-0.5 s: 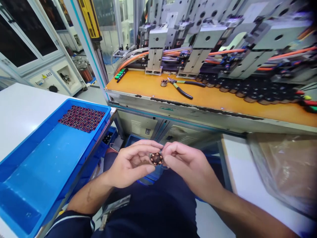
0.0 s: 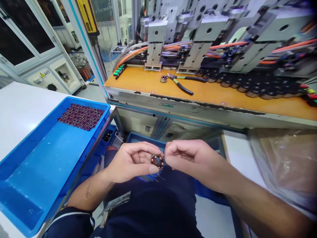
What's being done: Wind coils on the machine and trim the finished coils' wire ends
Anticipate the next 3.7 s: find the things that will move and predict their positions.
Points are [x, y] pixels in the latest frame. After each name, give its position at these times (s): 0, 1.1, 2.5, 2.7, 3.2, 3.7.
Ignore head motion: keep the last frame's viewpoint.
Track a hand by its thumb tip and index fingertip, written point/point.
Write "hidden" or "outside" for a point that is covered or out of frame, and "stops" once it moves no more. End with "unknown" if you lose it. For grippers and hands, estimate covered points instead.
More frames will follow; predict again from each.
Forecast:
copper-wound stator coil: [157, 162] [153, 164] [149, 173] [151, 174] [148, 167] [151, 158]
left hand: [157, 173]/[160, 154] [154, 176]/[157, 157] [148, 198]/[155, 166] [148, 199]/[156, 167] [152, 192]/[154, 161] [147, 167]/[149, 155]
right hand: [164, 160]/[174, 167] [158, 158]/[162, 167] [169, 177]/[159, 167] [162, 178]/[153, 175] [163, 167]/[157, 169] [162, 161]/[158, 164]

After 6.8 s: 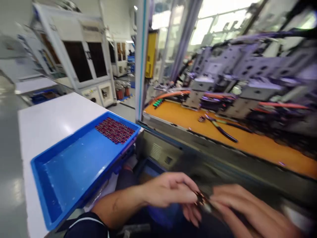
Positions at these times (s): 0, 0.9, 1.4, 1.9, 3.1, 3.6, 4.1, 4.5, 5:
copper-wound stator coil: [204, 202] [199, 181] [196, 181] [206, 184] [196, 184] [189, 185] [174, 167] [178, 164] [184, 171]
green and black wire cutters: [220, 126] [220, 126] [220, 126] [220, 126] [220, 126] [220, 126] [223, 126] [225, 197] [202, 207]
left hand: [195, 199]/[201, 196] [201, 195]/[195, 177] [197, 195]/[195, 179] [183, 170]/[181, 160] [199, 193]/[208, 187] [191, 193]/[200, 190] [176, 175]/[181, 171] [179, 171]/[184, 167] [184, 177]/[190, 174]

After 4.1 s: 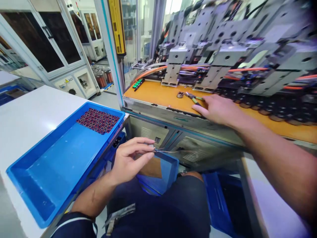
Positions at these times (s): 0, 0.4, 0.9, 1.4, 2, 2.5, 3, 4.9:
copper-wound stator coil: [150, 149] [154, 145] [160, 151] [159, 152] [160, 152] [161, 155] [161, 158] [104, 140]
green and black wire cutters: [196, 100] [197, 163] [177, 177] [177, 176] [178, 173] [182, 180] [180, 182] hidden
left hand: [152, 156]/[156, 152] [156, 152]/[158, 147] [160, 157]/[164, 152] [160, 159]/[164, 153] [161, 159]/[164, 155] [158, 164]/[151, 153] [158, 167]/[152, 156] [108, 140]/[107, 137]
right hand: [189, 107]/[203, 109] [194, 169]/[190, 155] [178, 193]/[171, 164] [179, 194]/[171, 165] [179, 190]/[172, 164] [189, 204]/[176, 172] [186, 204]/[172, 172] unknown

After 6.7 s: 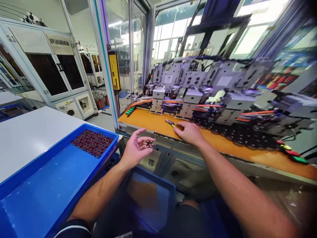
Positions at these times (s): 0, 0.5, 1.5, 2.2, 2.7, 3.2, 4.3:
copper-wound stator coil: [150, 143] [142, 176] [151, 182] [152, 186] [154, 189] [159, 202] [154, 199]
left hand: [153, 150]/[146, 131] [147, 185]/[142, 158] [153, 195]/[147, 165] [155, 200]/[156, 181] [155, 202]/[157, 185] [158, 215]/[161, 195] [154, 214]/[158, 190]
right hand: [173, 127]/[175, 126] [156, 186]/[149, 187] [157, 186]/[158, 189] [156, 182]/[163, 195] [162, 185]/[169, 200] [154, 186]/[157, 191] [161, 195]/[164, 207]

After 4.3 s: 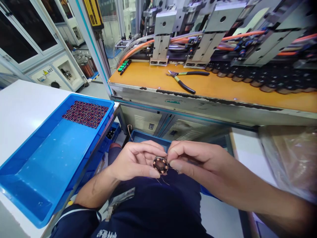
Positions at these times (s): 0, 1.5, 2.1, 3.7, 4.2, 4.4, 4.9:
copper-wound stator coil: [160, 165] [156, 165] [163, 161] [164, 166] [154, 159] [158, 164] [152, 152]
left hand: [162, 181]/[166, 155] [157, 178]/[164, 158] [164, 178]/[166, 144] [147, 168]/[161, 159] [148, 184]/[145, 165] [145, 170]/[153, 152] [145, 180]/[138, 157]
right hand: [169, 161]/[173, 171] [170, 163]/[166, 164] [173, 157]/[170, 161] [175, 167]/[174, 172] unknown

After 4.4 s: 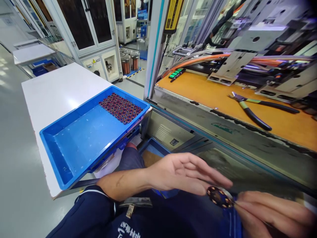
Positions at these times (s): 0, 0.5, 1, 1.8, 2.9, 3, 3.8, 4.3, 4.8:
copper-wound stator coil: [220, 197] [212, 179] [221, 178] [229, 180] [225, 179] [227, 180] [233, 181] [228, 177] [221, 174]
left hand: [205, 197]/[206, 176] [205, 209]/[191, 175] [221, 191]/[216, 179] [226, 190]/[226, 175] [226, 194]/[230, 177] [225, 194]/[230, 178] [239, 197]/[248, 178] [231, 193]/[236, 174] [224, 185]/[240, 181]

